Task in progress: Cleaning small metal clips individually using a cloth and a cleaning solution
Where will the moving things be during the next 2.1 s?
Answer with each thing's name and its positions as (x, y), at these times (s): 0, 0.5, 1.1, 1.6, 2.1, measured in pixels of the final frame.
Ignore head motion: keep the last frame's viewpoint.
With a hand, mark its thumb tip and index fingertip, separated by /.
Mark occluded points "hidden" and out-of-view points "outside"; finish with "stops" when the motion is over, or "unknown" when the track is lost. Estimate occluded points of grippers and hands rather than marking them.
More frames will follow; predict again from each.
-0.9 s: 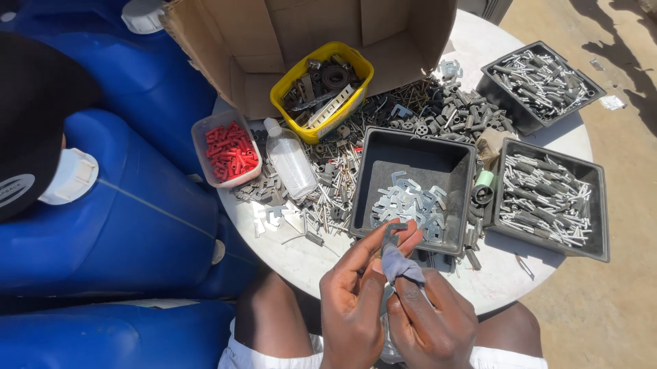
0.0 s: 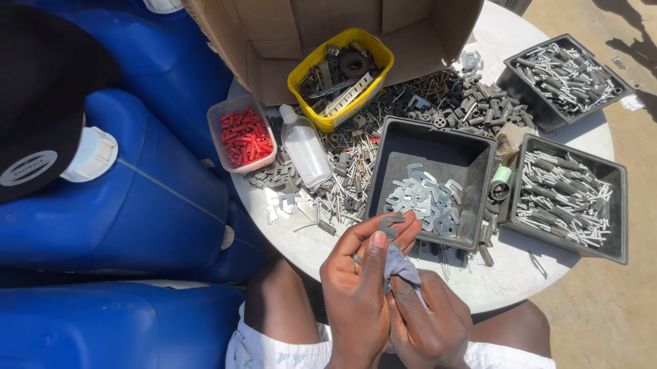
small flat metal clip: (390, 224) (403, 230) (434, 243) (421, 232) (418, 238)
blue-grey cloth: (399, 266) (421, 263) (460, 276) (429, 249) (410, 263)
left hand: (383, 233)/(397, 221) (394, 240)/(405, 220) (425, 240)/(439, 231) (404, 244)/(421, 224) (393, 254)/(422, 222)
right hand: (405, 280)/(396, 277) (420, 274)/(418, 283) (452, 258)/(450, 255) (425, 268)/(421, 269) (413, 274)/(407, 280)

